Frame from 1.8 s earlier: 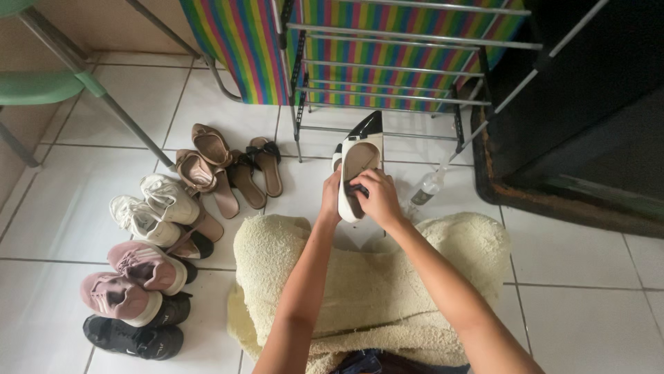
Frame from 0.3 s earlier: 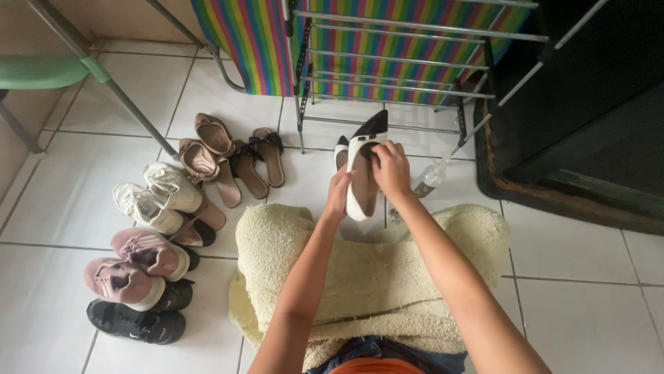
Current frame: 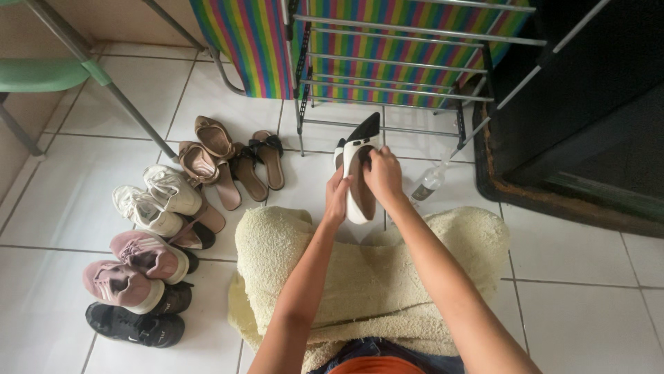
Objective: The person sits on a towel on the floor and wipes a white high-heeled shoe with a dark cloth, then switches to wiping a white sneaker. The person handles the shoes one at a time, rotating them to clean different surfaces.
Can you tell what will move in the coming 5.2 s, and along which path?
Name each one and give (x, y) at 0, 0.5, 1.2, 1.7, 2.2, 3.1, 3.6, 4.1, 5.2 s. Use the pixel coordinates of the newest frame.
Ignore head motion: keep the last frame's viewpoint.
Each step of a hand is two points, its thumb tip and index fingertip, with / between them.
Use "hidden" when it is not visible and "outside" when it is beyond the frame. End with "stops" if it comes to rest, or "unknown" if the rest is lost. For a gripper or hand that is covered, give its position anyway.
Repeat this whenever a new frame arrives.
white pointed shoe with black toe: (360, 168) (354, 167) (349, 162) (348, 162) (345, 163) (348, 169) (350, 170) stops
dark grey cloth: (366, 155) (362, 184) (350, 173) (351, 150) (345, 150) (350, 150) (344, 178) (350, 207) (360, 157)
left hand: (350, 178)/(353, 162) (346, 176)/(342, 161) (341, 172)/(346, 160) (339, 172)/(344, 160) (330, 171)/(342, 168) (336, 173)/(349, 171) (334, 170)/(346, 173) (333, 171)/(344, 168) (344, 176)/(350, 171)
right hand: (367, 163)/(371, 157) (364, 187)/(364, 180) (355, 177)/(355, 172) (353, 160)/(356, 148) (344, 160)/(337, 153) (349, 157)/(347, 150) (349, 183)/(345, 177) (353, 212)/(346, 209) (360, 160)/(365, 155)

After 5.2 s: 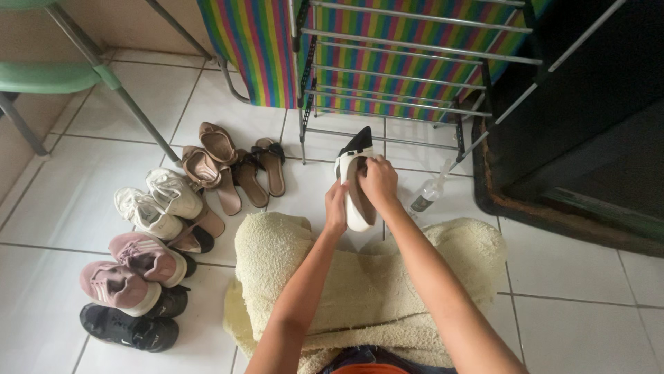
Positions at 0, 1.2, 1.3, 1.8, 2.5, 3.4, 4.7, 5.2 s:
dark grey cloth: (362, 166) (351, 179) (350, 181) (360, 216) (387, 175) (365, 199) (362, 203) (370, 167)
left hand: (345, 184)/(352, 180) (339, 180)/(353, 179) (336, 178)/(354, 179) (337, 176)/(355, 175) (338, 177)/(352, 174) (343, 180)/(347, 171) (338, 181)/(336, 170) (336, 179)/(346, 173)
right hand: (362, 169)/(367, 164) (352, 183)/(347, 174) (353, 188)/(347, 180) (362, 217)/(352, 213) (391, 172)/(388, 155) (367, 209)/(362, 196) (367, 211)/(365, 197) (383, 161)/(392, 158)

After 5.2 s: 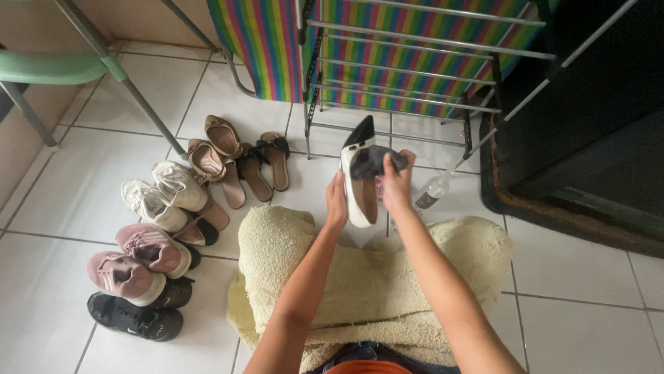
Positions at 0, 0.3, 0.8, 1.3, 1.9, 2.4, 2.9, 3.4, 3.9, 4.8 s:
white pointed shoe with black toe: (359, 171) (357, 172) (352, 169) (365, 178) (359, 178) (358, 174) (361, 176) (350, 183) (354, 191) (363, 198)
dark grey cloth: (375, 162) (365, 168) (358, 191) (361, 203) (384, 175) (360, 191) (366, 167) (350, 175) (401, 173) (388, 160)
left hand: (340, 174)/(351, 168) (343, 174)/(350, 168) (333, 171)/(344, 167) (346, 172)/(358, 172) (339, 170)/(356, 167) (346, 174)/(351, 166) (358, 184)/(354, 163) (328, 168)/(350, 170) (332, 169)/(359, 172) (346, 174)/(369, 180)
right hand: (388, 156)/(397, 153) (362, 168)/(373, 162) (355, 188)/(364, 180) (354, 207)/(356, 196) (393, 170)/(401, 164) (362, 199)/(357, 180) (373, 177)/(367, 158) (350, 199)/(336, 188) (414, 158)/(424, 149) (385, 160)/(389, 148)

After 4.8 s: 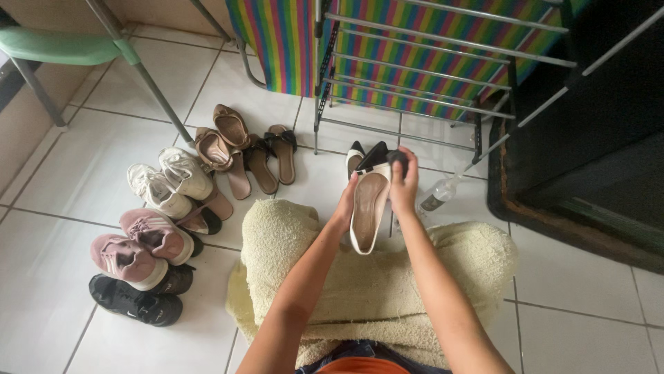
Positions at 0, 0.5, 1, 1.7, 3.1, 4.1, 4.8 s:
white pointed shoe with black toe: (369, 198) (369, 205) (371, 206) (368, 212) (361, 196) (355, 193) (372, 202)
dark grey cloth: (397, 161) (382, 160) (397, 157) (392, 156) (388, 169) (380, 193) (403, 172)
left hand: (353, 173)/(376, 180) (362, 177)/(378, 183) (372, 184)/(375, 182) (378, 196)/(368, 178) (352, 175)/(371, 176) (346, 174)/(366, 178) (363, 187)/(379, 188)
right hand: (395, 162)/(399, 149) (377, 168)/(376, 156) (396, 161)/(407, 142) (390, 163)/(386, 153) (387, 169)/(389, 162) (377, 191)/(380, 185) (397, 176)/(401, 168)

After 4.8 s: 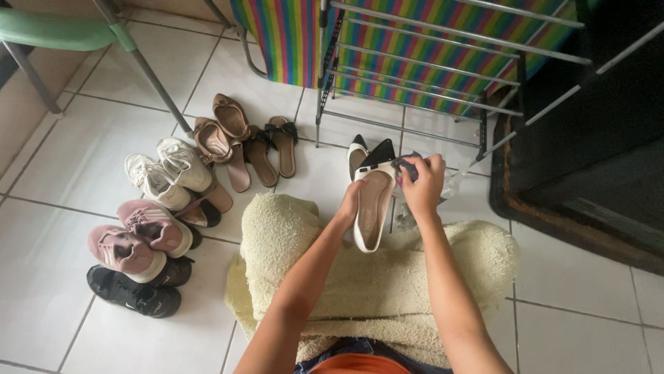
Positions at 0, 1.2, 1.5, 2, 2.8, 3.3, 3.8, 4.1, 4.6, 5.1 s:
white pointed shoe with black toe: (373, 196) (377, 200) (376, 198) (373, 199) (372, 210) (368, 207) (360, 194) (364, 198) (356, 197) (354, 195)
dark grey cloth: (407, 166) (393, 176) (426, 162) (411, 173) (396, 161) (392, 175) (398, 193) (390, 172) (367, 189) (370, 176)
left hand: (365, 181)/(381, 181) (370, 185)/(382, 185) (367, 186)/(387, 187) (366, 181)/(364, 176) (370, 187)/(372, 186) (368, 183)/(375, 180) (353, 172)/(359, 170) (357, 176)/(356, 169) (351, 171)/(354, 165) (353, 172)/(359, 173)
right hand: (400, 170)/(404, 162) (389, 176)/(393, 169) (422, 159)/(428, 156) (419, 161)/(418, 154) (392, 159)/(399, 152) (388, 175)/(391, 166) (401, 184)/(399, 178) (390, 168)/(391, 160) (363, 190)/(364, 182) (366, 176)/(367, 167)

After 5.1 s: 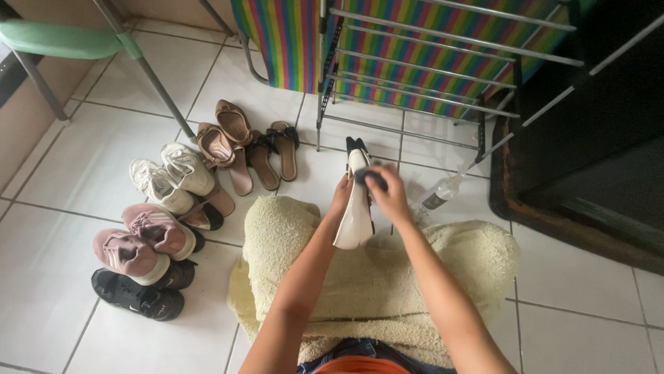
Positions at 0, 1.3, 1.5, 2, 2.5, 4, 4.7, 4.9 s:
white pointed shoe with black toe: (355, 198) (342, 191) (348, 191) (354, 193) (342, 190) (358, 189) (328, 174) (321, 174)
dark grey cloth: (369, 179) (387, 198) (386, 194) (384, 188) (350, 200) (380, 182) (343, 176) (337, 183)
left hand: (353, 176)/(359, 177) (341, 172)/(345, 170) (336, 172)/(341, 171) (346, 171)/(349, 174) (339, 168)/(348, 172) (328, 164)/(359, 160) (327, 168)/(323, 163) (315, 170)/(310, 172)
right hand: (366, 179)/(367, 170) (385, 190)/(377, 184) (399, 178)/(384, 173) (397, 173)/(388, 166) (347, 207)/(345, 198) (381, 190)/(373, 182) (345, 177)/(346, 161) (340, 185)/(338, 171)

